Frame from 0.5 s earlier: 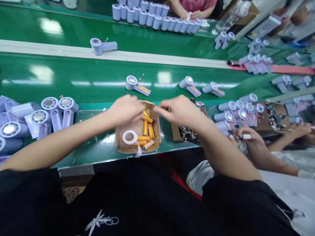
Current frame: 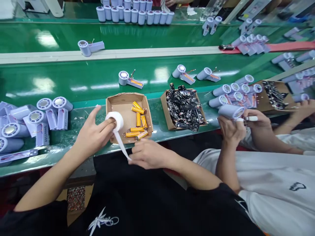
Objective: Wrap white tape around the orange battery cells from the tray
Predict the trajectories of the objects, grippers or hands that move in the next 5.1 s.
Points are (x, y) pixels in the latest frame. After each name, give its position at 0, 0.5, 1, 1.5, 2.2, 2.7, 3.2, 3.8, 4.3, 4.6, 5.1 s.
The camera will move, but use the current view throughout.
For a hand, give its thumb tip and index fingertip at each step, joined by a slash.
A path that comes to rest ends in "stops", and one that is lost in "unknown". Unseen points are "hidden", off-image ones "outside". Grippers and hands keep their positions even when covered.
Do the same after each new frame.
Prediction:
white tape roll: (115, 121) (113, 126) (119, 133) (127, 126) (127, 125) (123, 123) stops
orange battery cell: hidden (130, 104) (117, 128) (135, 126) (154, 104) (153, 113) (161, 114) (146, 81) (113, 75) (114, 80) (118, 84)
lavender handheld fan housing: (62, 110) (62, 110) (62, 110) (62, 110) (62, 110) (70, 115) (92, 100) (111, 88) (116, 91) (118, 89) (118, 88)
left hand: (110, 133)/(124, 128) (106, 135)/(116, 132) (110, 139)/(120, 136) (116, 133)/(124, 133) (124, 127)/(125, 121) (77, 125)/(78, 123) unknown
right hand: (129, 156)/(133, 157) (132, 109)/(130, 105) (132, 137)/(129, 128) (138, 131)/(130, 123) (153, 106)/(163, 92) (143, 118)/(150, 108) (141, 120)/(148, 109) (133, 100)/(142, 89) (118, 85)/(118, 76) (119, 90)/(116, 82) (120, 93)/(117, 86)

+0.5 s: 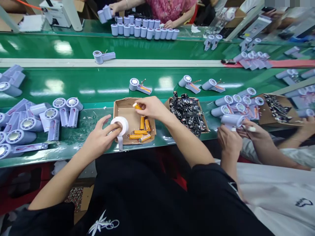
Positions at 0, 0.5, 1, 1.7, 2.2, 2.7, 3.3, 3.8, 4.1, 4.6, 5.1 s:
white tape roll: (120, 126) (125, 133) (133, 126) (132, 127) (128, 124) stops
orange battery cell: (138, 106) (130, 123) (145, 121) (160, 108) (159, 114) (166, 115) (156, 87) (125, 80) (124, 84) (128, 88) (148, 76)
lavender handheld fan housing: (73, 110) (73, 110) (73, 110) (73, 110) (81, 113) (102, 101) (120, 91) (124, 94) (125, 93) (125, 92) (126, 84)
left hand: (113, 133)/(122, 131) (116, 137)/(126, 135) (123, 132)/(130, 132) (130, 128)/(131, 123) (87, 122)/(87, 121) unknown
right hand: (138, 112)/(136, 108) (138, 137)/(136, 128) (143, 131)/(137, 124) (158, 110)/(169, 98) (148, 120)/(156, 112) (147, 122)/(153, 112) (141, 102)/(149, 94) (127, 89)/(127, 81) (127, 94)/(125, 86) (128, 97)/(126, 90) (131, 109)/(132, 105)

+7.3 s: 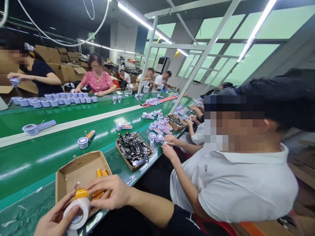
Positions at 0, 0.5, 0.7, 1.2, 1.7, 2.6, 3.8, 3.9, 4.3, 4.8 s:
white tape roll: (77, 213) (83, 210) (84, 210) (88, 200) outside outside outside outside outside (30, 216)
orange battery cell: (84, 193) (95, 192) (94, 195) (104, 179) (105, 176) (107, 171) hidden hidden (77, 152) (77, 152)
lavender handheld fan housing: outside outside outside outside outside (48, 167) (59, 161) (60, 160) (67, 154) (67, 154)
left hand: (79, 205)/(78, 193) (85, 205)/(83, 187) (86, 206)/(85, 188) (96, 197)/(91, 192) (27, 229)/(23, 218) (53, 169)/(51, 164) (64, 154)/(62, 154) (61, 154)/(61, 152) outside outside/(34, 226)
right hand: (88, 205)/(84, 198) (94, 207)/(88, 189) (92, 213)/(87, 194) (95, 190)/(105, 174) unknown

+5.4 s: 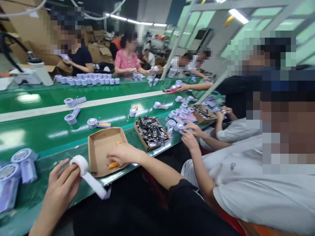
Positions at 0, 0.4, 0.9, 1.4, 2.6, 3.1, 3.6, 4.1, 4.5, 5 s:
white tape roll: (79, 165) (89, 161) (101, 161) (104, 156) (61, 179) (61, 179) (61, 179) hidden hidden hidden
orange battery cell: hidden (119, 150) (106, 149) (111, 142) (119, 149) (129, 141) (151, 162) (139, 149) (140, 148) (105, 113)
lavender handheld fan housing: (72, 117) (72, 117) (72, 117) (72, 117) (72, 117) (72, 117) (72, 117) (72, 117) (103, 114) (104, 124)
left hand: (80, 170)/(84, 168) (88, 168)/(93, 164) (92, 168)/(103, 164) (101, 163)/(110, 156) (110, 163)/(115, 157) (108, 177)/(113, 180) outside (98, 121)/(96, 118) (104, 118)/(101, 117) (105, 119)/(104, 121)
right hand: (110, 161)/(109, 160) (120, 150)/(117, 150) (106, 158)/(102, 150) (110, 143)/(111, 135) (121, 146)/(114, 145) (129, 140)/(123, 138) (148, 158)/(146, 150) (137, 150)/(140, 142) (142, 150)/(140, 144) (106, 119)/(106, 111)

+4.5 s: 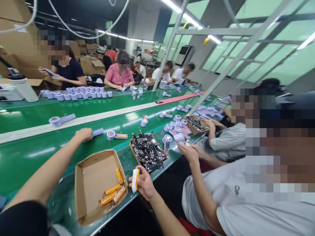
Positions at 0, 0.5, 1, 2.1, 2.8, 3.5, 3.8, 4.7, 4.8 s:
white tape roll: hidden hidden hidden (35, 234) (65, 220) (87, 211) (88, 204) (88, 225) outside
orange battery cell: (136, 180) (95, 138) (99, 142) (97, 157) stops
orange battery cell: hidden hidden hidden hidden (106, 195) (89, 202) (88, 190) (83, 201) (104, 170)
lavender handheld fan housing: (94, 133) (92, 146) (96, 145) (92, 155) stops
left hand: (95, 139)/(92, 138) (96, 139)/(95, 142) (102, 138)/(99, 140) outside outside/(67, 229) (77, 224)/(88, 217) (82, 214)/(91, 208) outside/(97, 232) outside
right hand: (138, 181)/(135, 169) (96, 142)/(97, 132) (102, 145)/(101, 139) (104, 220)/(101, 214) (112, 195)/(113, 192) (95, 195)/(91, 195) (92, 189)/(95, 175) (92, 194)/(100, 177) (108, 173)/(112, 161)

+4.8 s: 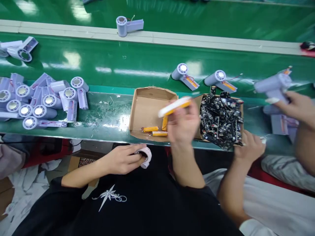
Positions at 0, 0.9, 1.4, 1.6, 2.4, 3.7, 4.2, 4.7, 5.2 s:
white tape roll: (144, 156) (105, 133) (105, 133) (105, 133) (105, 133) (114, 128) (133, 132) (141, 137) (142, 138)
orange battery cell: (176, 107) (193, 133) (181, 129) (169, 121) (121, 78) (181, 81) stops
lavender handheld fan housing: (80, 90) (88, 89) (114, 77) (115, 79) (120, 80) (174, 74) stops
left hand: (136, 156)/(141, 156) (90, 91)/(92, 88) (107, 83)/(112, 81) (111, 82)/(114, 81) (121, 74)/(122, 75) (111, 135)/(116, 134) (124, 136)/(135, 137) (132, 140)/(141, 141) (134, 140)/(144, 140)
right hand: (174, 113)/(179, 102) (188, 132)/(200, 127) (178, 130)/(188, 122) (166, 122)/(175, 107) (126, 84)/(125, 78) (126, 160)/(138, 163) (146, 127)/(145, 127) (154, 132)/(144, 126) (150, 137)/(147, 136)

